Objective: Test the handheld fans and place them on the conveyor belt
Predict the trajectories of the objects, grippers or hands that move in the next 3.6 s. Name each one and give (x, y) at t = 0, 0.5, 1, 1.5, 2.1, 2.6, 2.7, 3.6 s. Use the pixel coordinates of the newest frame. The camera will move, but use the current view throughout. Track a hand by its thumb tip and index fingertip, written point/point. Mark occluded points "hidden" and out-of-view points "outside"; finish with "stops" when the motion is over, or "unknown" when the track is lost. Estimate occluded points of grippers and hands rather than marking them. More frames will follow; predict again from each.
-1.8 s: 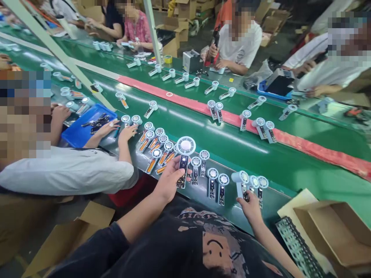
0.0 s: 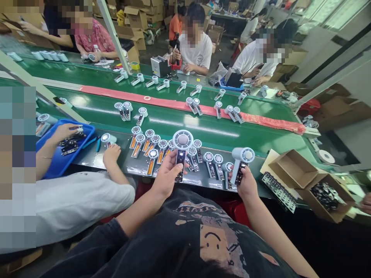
light blue handheld fan: (181, 151) (187, 154) (206, 157) (221, 157) (226, 162) (221, 161) (219, 158) (197, 148)
light blue handheld fan: (241, 163) (278, 157) (299, 159) (319, 154) (323, 158) (319, 156) (317, 152) (245, 132)
left hand: (184, 164)/(179, 152) (190, 166)/(185, 156) (209, 169)/(202, 157) (229, 171)/(216, 158) (237, 175)/(220, 163) (231, 173)/(214, 161) (227, 171)/(211, 158) (199, 161)/(193, 150)
right hand: (239, 168)/(235, 166) (226, 170)/(223, 163) (231, 173)/(225, 164) (251, 170)/(238, 159) (259, 173)/(241, 159) (255, 171)/(237, 158) (250, 169)/(233, 157) (216, 162)/(210, 153)

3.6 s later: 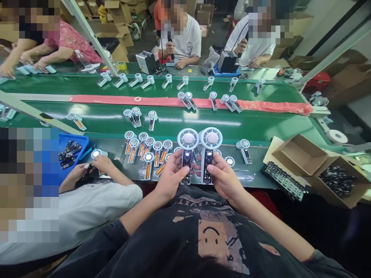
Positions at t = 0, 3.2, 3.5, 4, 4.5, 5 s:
light blue handheld fan: (187, 151) hidden hidden hidden (156, 140) (210, 158)
light blue handheld fan: (209, 150) hidden hidden hidden (334, 151) (240, 152)

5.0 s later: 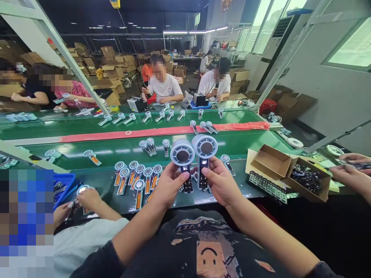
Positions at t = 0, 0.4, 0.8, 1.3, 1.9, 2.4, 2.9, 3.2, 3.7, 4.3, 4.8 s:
light blue handheld fan: (184, 164) (201, 162) (215, 156) (205, 166) (192, 139) (181, 127) stops
light blue handheld fan: (204, 158) (220, 155) (233, 148) (217, 160) (198, 136) (187, 127) stops
light blue handheld fan: (151, 145) (151, 145) (151, 145) (151, 145) (151, 145) (151, 145) (165, 148) (164, 146) (179, 153) (205, 154) (211, 163)
light blue handheld fan: (166, 147) (166, 147) (166, 147) (166, 147) (166, 147) (166, 147) (183, 157) (184, 159) (210, 160) (216, 155) (217, 160)
left hand: (191, 172)/(186, 160) (206, 171)/(197, 163) (222, 170)/(206, 161) (217, 172)/(197, 168) (199, 170)/(196, 169) (176, 166)/(175, 167) (169, 153)/(166, 151) (173, 151)/(166, 147) (183, 153)/(178, 151) (216, 157)/(206, 155) (226, 166)/(212, 164)
right hand: (202, 169)/(202, 156) (215, 169)/(211, 156) (229, 163)/(220, 152) (214, 186)/(206, 164) (195, 148)/(195, 144) (184, 132)/(187, 131) (177, 155)/(182, 152) (182, 152)/(183, 154) (213, 152)/(210, 152) (230, 150)/(222, 147) (232, 162)/(226, 154)

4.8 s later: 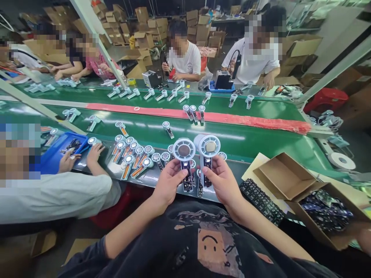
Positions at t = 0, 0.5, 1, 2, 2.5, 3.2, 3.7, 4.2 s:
light blue handheld fan: (185, 160) (181, 162) (183, 164) (180, 165) (181, 171) (182, 173) stops
light blue handheld fan: (208, 156) (201, 163) (203, 164) (199, 166) (201, 176) (202, 184) (204, 184) (200, 186)
left hand: (190, 170)/(185, 161) (190, 174)/(186, 162) (189, 178)/(185, 164) (189, 179)/(184, 163) (190, 183)/(185, 167) (191, 188)/(188, 167) stops
right hand: (201, 166)/(204, 155) (199, 173)/(203, 158) (200, 174)/(202, 160) (199, 175)/(201, 159) (201, 181)/(204, 163) (201, 186)/(205, 165) stops

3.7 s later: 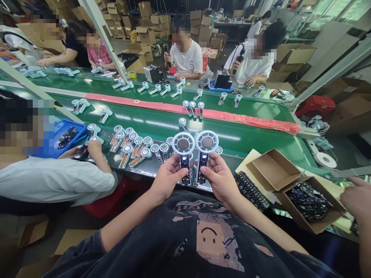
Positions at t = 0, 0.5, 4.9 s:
light blue handheld fan: (184, 154) (183, 153) (148, 144)
light blue handheld fan: (205, 153) (203, 153) (257, 139)
left hand: (191, 170)/(188, 154) (191, 171)/(187, 154) (152, 143)/(160, 147)
right hand: (200, 167)/(204, 152) (199, 168)/(203, 152) (250, 144)/(234, 145)

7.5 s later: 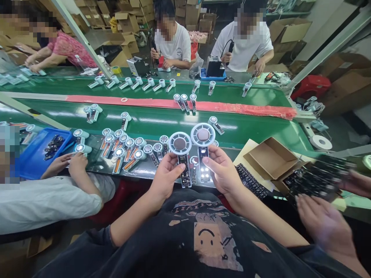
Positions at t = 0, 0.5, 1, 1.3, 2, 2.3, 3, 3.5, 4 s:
light blue handheld fan: (182, 155) (178, 154) (179, 154) (182, 155) (178, 152) (178, 153) (178, 151) (179, 148) (205, 128)
light blue handheld fan: (203, 147) (200, 150) (200, 150) (204, 150) (199, 150) (199, 149) (197, 146) (196, 148) (199, 128)
left hand: (188, 163)/(181, 155) (184, 164)/(178, 155) (187, 168)/(179, 156) (187, 166)/(179, 156) (185, 163)/(179, 153) (185, 163)/(178, 152) (182, 158)/(178, 152) (187, 155)/(177, 148) (183, 140)/(183, 135)
right hand: (201, 159)/(205, 149) (198, 161)/(201, 150) (196, 164)/(201, 150) (200, 162)/(203, 150) (197, 164)/(201, 150) (196, 161)/(199, 150) (194, 160)/(196, 146) (181, 168)/(192, 146) (196, 134)/(200, 132)

